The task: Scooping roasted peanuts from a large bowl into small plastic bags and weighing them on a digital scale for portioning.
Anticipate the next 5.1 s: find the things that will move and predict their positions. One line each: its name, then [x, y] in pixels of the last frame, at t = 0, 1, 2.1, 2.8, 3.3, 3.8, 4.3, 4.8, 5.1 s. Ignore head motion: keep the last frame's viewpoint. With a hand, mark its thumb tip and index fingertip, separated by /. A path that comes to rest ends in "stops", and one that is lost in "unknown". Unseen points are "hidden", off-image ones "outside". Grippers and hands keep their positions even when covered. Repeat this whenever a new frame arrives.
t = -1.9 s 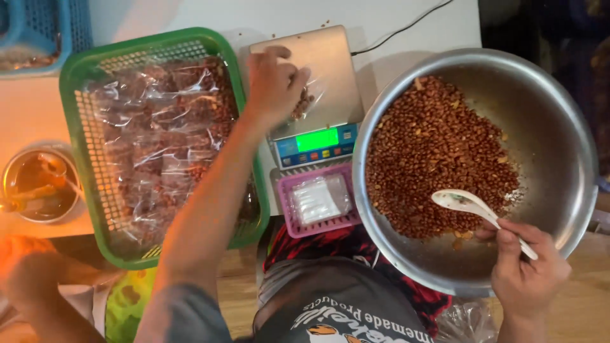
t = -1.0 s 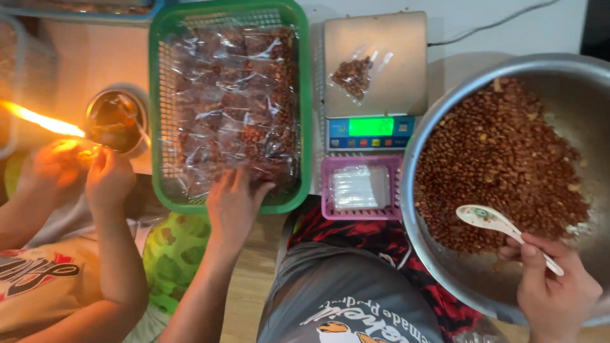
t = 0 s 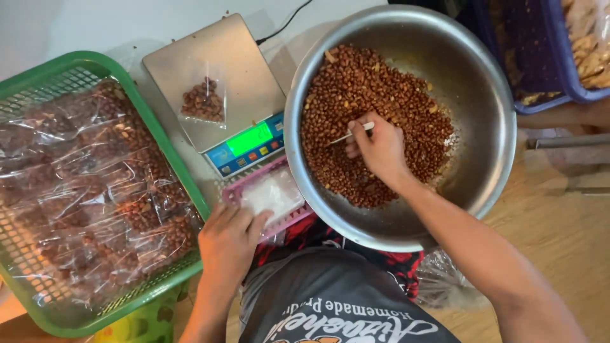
white plastic spoon: [347, 136] [440, 187] [445, 164] [375, 194] hidden hidden hidden hidden [383, 195]
small clear peanut bag: [204, 99] [204, 99] [265, 145] [301, 157] [361, 193] [353, 200] [359, 204] [361, 210] [340, 215]
small clear peanut bag: hidden [347, 170] [197, 97] stops
left hand: [273, 209]/[250, 226] [357, 154]/[345, 151] [269, 124]/[278, 133] [304, 169]/[274, 125] [378, 205]/[374, 161] [374, 202]/[368, 173] [366, 201]/[369, 182] [366, 187]/[378, 178] [342, 187]/[351, 184]
right hand: [355, 124]/[353, 136] [472, 184]/[458, 186] [476, 189]/[475, 184] [395, 207]/[391, 193] [394, 216]/[380, 199] [386, 216]/[371, 204] [386, 214]/[371, 203] [387, 210]/[373, 194] [388, 203]/[382, 174]

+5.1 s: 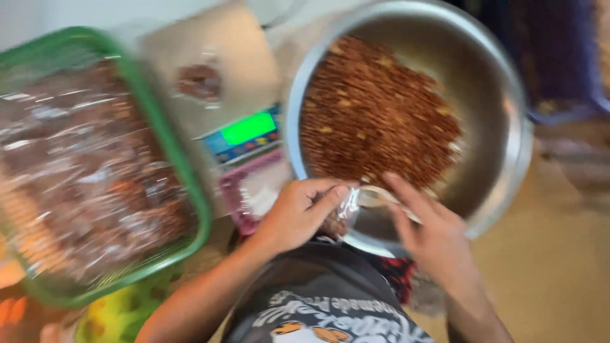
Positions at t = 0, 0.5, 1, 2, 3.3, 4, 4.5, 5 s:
white plastic spoon: [383, 197] [384, 212] [374, 205] [364, 168] [424, 168] [448, 159] [402, 179] [383, 172]
small clear peanut bag: [338, 214] [192, 46] [203, 86] [203, 86] [203, 86] [203, 86] [157, 98] [138, 219]
small clear peanut bag: [199, 80] [199, 80] [51, 201] hidden hidden hidden hidden hidden
small clear peanut bag: hidden hidden hidden hidden [349, 166] [327, 148] [192, 79] [195, 75]
left hand: [341, 186]/[351, 184] [201, 50]/[188, 35] [59, 206]/[65, 183] [275, 206]/[261, 209] [352, 163]/[346, 153] [314, 139]/[325, 139] [146, 52]/[147, 44] [140, 223]/[136, 216]
right hand: [388, 206]/[384, 176] [404, 220]/[401, 200] [397, 204]/[392, 186] [372, 149]/[374, 160] [457, 164]/[443, 165] [477, 188]/[472, 182] [428, 191]/[424, 188] [411, 180]/[407, 179]

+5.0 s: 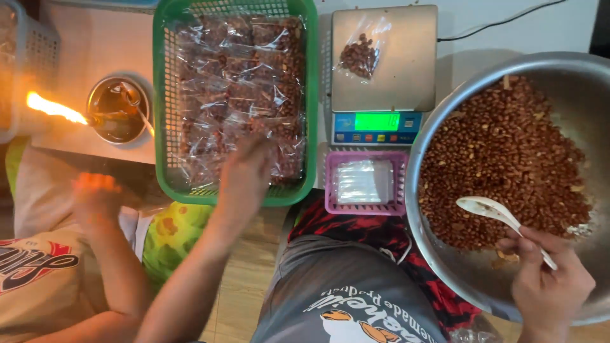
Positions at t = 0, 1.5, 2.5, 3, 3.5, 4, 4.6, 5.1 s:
white plastic spoon: [499, 213] [513, 225] [478, 153] [541, 219] [566, 232] outside [515, 223] [472, 167]
small clear peanut bag: [360, 53] [360, 53] [360, 53] [360, 53] [360, 53] [360, 53] [360, 53] [376, 141]
small clear peanut bag: hidden hidden hidden [450, 181] [508, 217] [479, 185] [373, 6] [368, 57]
left hand: [270, 156]/[269, 149] [196, 26]/[195, 33] [365, 186]/[345, 185] [448, 164]/[453, 165] [509, 226]/[522, 201] [484, 189]/[492, 178] [385, 28]/[383, 7] [408, 154]/[390, 74]
right hand: [531, 235]/[525, 231] [541, 242]/[535, 236] [488, 153]/[482, 154] [581, 234]/[565, 225] [573, 254]/[562, 246] outside [539, 238]/[535, 234] [480, 167]/[482, 173]

